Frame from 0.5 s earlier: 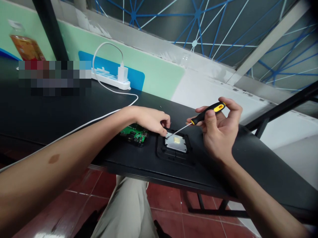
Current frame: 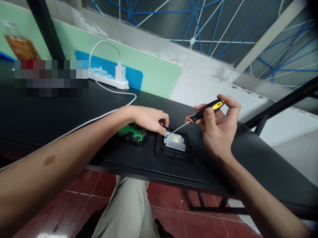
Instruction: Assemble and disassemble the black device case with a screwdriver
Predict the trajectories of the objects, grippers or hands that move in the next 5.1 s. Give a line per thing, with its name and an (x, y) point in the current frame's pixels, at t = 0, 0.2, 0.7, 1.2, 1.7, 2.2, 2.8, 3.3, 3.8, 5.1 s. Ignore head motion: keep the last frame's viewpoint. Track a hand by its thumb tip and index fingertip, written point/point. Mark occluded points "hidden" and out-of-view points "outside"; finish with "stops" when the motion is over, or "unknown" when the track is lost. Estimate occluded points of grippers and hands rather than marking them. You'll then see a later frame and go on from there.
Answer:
black and yellow screwdriver: (201, 114) (201, 114) (200, 113) (201, 114) (201, 114) (203, 114) (204, 115) (204, 114) (194, 106) (200, 100)
right hand: (207, 107)/(217, 99) (206, 107)/(217, 99) (206, 108)/(217, 99) (206, 108)/(217, 99) (207, 107)/(219, 99) (208, 108)/(220, 100) (208, 110)/(223, 101) (208, 110)/(223, 100) (198, 103)/(208, 81) (213, 92)/(219, 76)

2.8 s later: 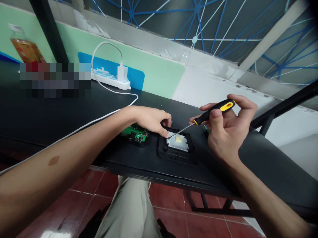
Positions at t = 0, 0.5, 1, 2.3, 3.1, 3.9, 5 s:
black and yellow screwdriver: (208, 115) (207, 114) (197, 106) (204, 100) (206, 99) (217, 98) (216, 94)
left hand: (170, 137)/(169, 128) (169, 137)/(169, 128) (167, 138)/(169, 129) (171, 134)/(170, 130) (172, 137)/(169, 135) (174, 129)/(172, 131) (174, 123)/(172, 127)
right hand: (212, 110)/(228, 100) (212, 110)/(227, 100) (201, 103)/(212, 81) (218, 91)/(224, 75) (220, 90)/(227, 74) (240, 87)/(250, 74) (222, 92)/(250, 72)

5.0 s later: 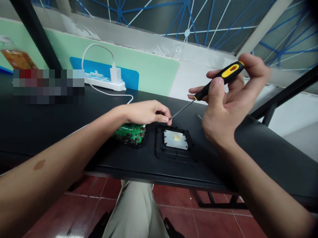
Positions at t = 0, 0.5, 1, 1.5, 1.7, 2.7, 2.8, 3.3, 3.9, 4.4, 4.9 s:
black and yellow screwdriver: (210, 87) (211, 87) (197, 96) (191, 98) (190, 99) (190, 101) (189, 100) (190, 100) stops
left hand: (170, 121)/(169, 125) (170, 117)/(170, 121) (164, 127)/(168, 117) (164, 133)/(169, 122) (165, 136)/(170, 123) (166, 134)/(170, 126) stops
right hand: (215, 84)/(243, 60) (218, 85)/(248, 61) (197, 90)/(216, 68) (189, 96)/(207, 72) (187, 97)/(206, 72) (191, 98)/(205, 70) (202, 96)/(202, 69) (200, 95)/(202, 65) (205, 97)/(208, 60) (208, 95)/(206, 60) (199, 94)/(202, 64)

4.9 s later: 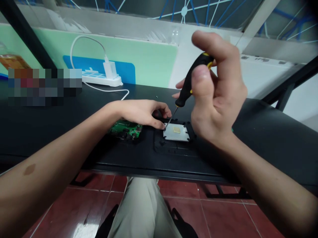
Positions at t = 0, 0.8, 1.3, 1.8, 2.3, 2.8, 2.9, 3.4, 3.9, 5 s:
black and yellow screwdriver: (188, 85) (184, 83) (183, 83) (182, 83) (183, 83) (185, 85) (183, 84) (183, 85) (183, 87) (190, 89)
left hand: (165, 128)/(168, 118) (165, 128)/(169, 119) (165, 128)/(169, 118) (165, 128)/(169, 118) (165, 128)/(169, 118) (164, 128)/(169, 119) (164, 128)/(169, 118) (164, 128)/(168, 119) (163, 128)/(170, 119) (178, 109)/(169, 110)
right hand: (196, 75)/(196, 36) (190, 78)/(199, 33) (183, 81)/(194, 36) (186, 82)/(189, 35) (191, 80)/(188, 34) (197, 74)/(190, 38) (189, 78)/(190, 37) (184, 76)/(182, 40) (178, 75)/(177, 48) (194, 76)/(194, 47)

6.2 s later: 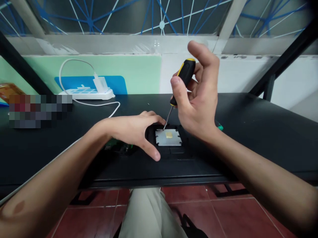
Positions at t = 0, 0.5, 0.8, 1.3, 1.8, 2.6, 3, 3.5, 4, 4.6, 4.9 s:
black and yellow screwdriver: (180, 85) (186, 81) (181, 92) (178, 104) hidden hidden hidden hidden hidden hidden (191, 105)
green circuit board: (118, 144) (118, 144) (118, 144) (118, 144) (118, 144) (125, 131) (119, 135) (155, 128) (159, 125) (155, 128) (154, 130)
black case bottom tray: (120, 149) (120, 149) (120, 149) (120, 149) (120, 149) (125, 137) (120, 140) (154, 133) (159, 130) (156, 132) (155, 136)
left hand: (160, 158)/(166, 125) (160, 158)/(168, 123) (163, 148)/(167, 118) (165, 150)/(167, 118) (171, 160)/(175, 121) (121, 145)/(132, 111) (108, 154)/(121, 117) (152, 144)/(150, 108) (157, 141)/(153, 107) (152, 145)/(152, 110) (150, 149)/(151, 111)
right hand: (175, 83)/(186, 43) (181, 79)/(181, 55) (176, 94)/(179, 82) (177, 106)/(177, 100) (174, 103)/(180, 99) (176, 93)/(181, 95) (176, 93)/(181, 94) (176, 94)/(181, 95) (170, 98)/(170, 101) (166, 122)/(165, 118) (171, 145)/(167, 127)

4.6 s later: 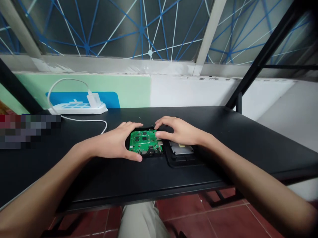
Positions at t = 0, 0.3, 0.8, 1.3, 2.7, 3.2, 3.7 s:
green circuit board: (145, 142) (144, 145) (143, 143) (142, 142) (147, 123) stops
black case bottom tray: (146, 146) (145, 149) (143, 148) (145, 157) (143, 152) stops
left hand: (142, 158)/(142, 125) (141, 163)/(141, 125) (139, 162)/(141, 125) (139, 161)/(140, 126) (142, 142)/(139, 102) (143, 137)/(138, 100) (143, 137)/(138, 100)
right hand: (155, 136)/(155, 132) (159, 157)/(156, 140) (160, 161)/(158, 139) (159, 150)/(150, 127) (159, 143)/(156, 102) (155, 141)/(162, 93) (155, 140)/(163, 92)

